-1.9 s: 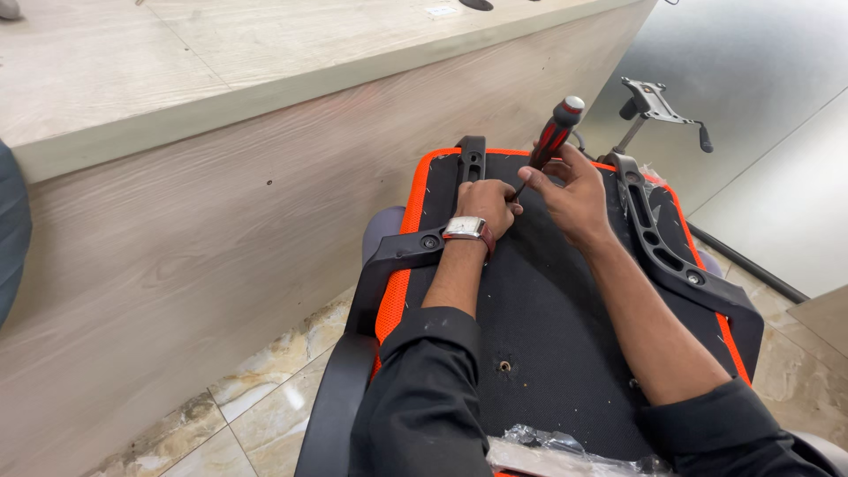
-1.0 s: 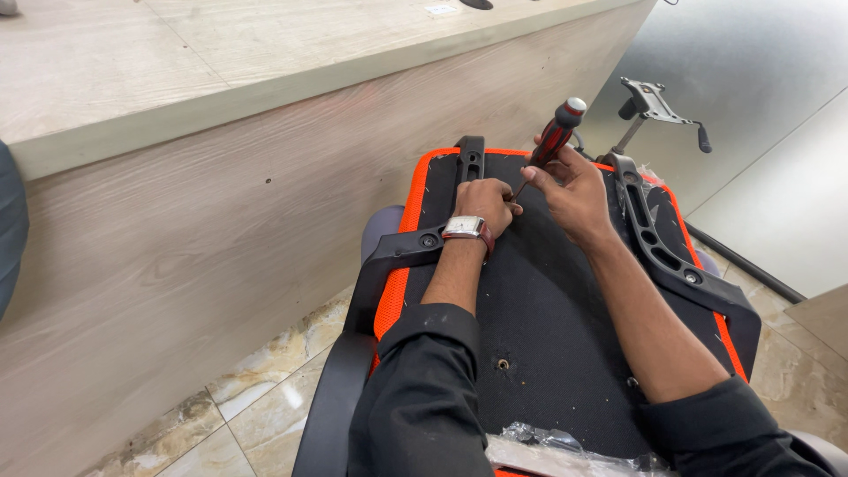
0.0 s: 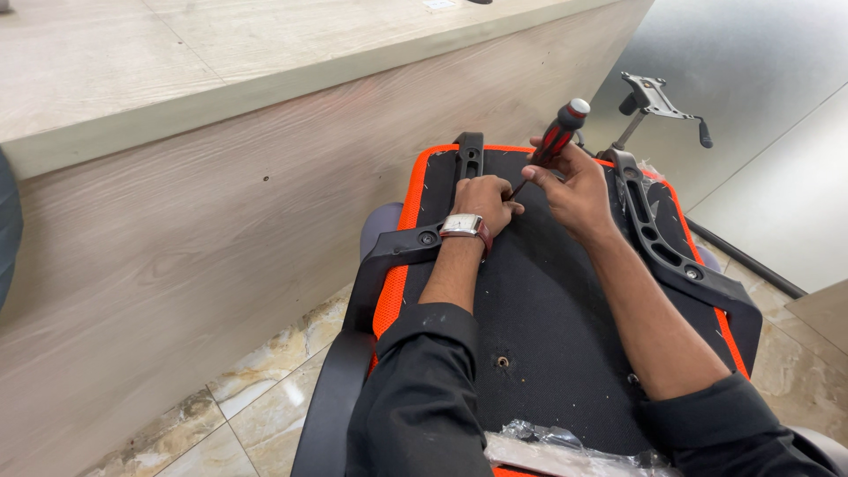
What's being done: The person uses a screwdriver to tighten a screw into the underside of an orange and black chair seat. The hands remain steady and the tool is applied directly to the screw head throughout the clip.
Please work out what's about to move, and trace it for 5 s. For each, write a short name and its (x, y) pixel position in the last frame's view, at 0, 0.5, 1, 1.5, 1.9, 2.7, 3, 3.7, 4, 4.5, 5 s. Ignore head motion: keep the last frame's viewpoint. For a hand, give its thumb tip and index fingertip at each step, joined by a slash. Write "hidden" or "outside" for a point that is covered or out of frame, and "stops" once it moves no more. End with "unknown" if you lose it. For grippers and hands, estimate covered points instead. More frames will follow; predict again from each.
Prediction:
red and black screwdriver: (555, 138) (538, 145) (554, 134) (559, 135) (552, 135) (561, 143) stops
left hand: (522, 208)/(510, 205) (512, 207)/(509, 209) (513, 205)/(511, 211) (508, 203)/(512, 207) (515, 207)/(506, 210) (509, 209)/(507, 211) (505, 207)/(508, 208) stops
right hand: (525, 172)/(534, 140) (513, 174)/(525, 157) (526, 166)/(539, 136) (532, 163)/(548, 134) (534, 170)/(542, 136) (529, 173)/(542, 145) (529, 170)/(545, 144) (528, 173)/(541, 133) (526, 176)/(538, 145) (523, 176)/(534, 150) (532, 174)/(541, 137)

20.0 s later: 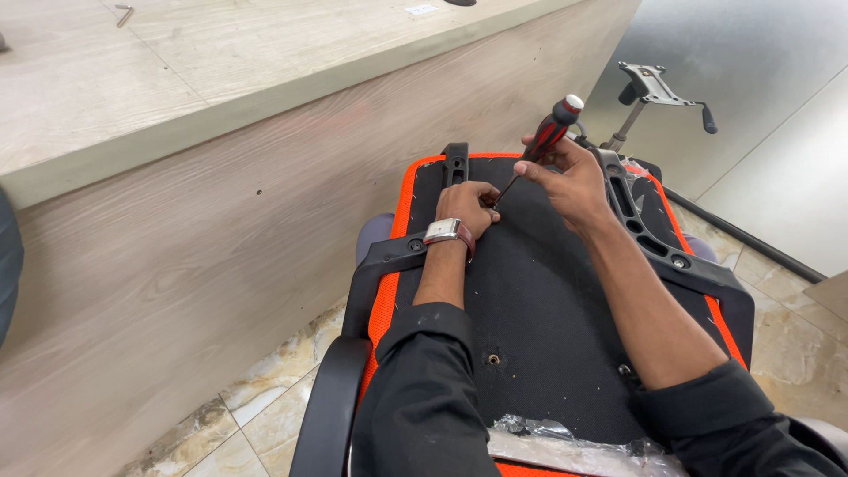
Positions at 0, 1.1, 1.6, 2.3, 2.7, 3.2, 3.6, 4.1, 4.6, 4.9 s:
left hand: (495, 215)/(498, 199) (502, 199)/(505, 197) (500, 202)/(503, 200) (504, 204)/(500, 198) (503, 202)/(500, 197) (503, 199)/(503, 200) (503, 199)/(502, 200) (503, 201)/(501, 200) (504, 202)/(501, 200) (497, 211)/(498, 201)

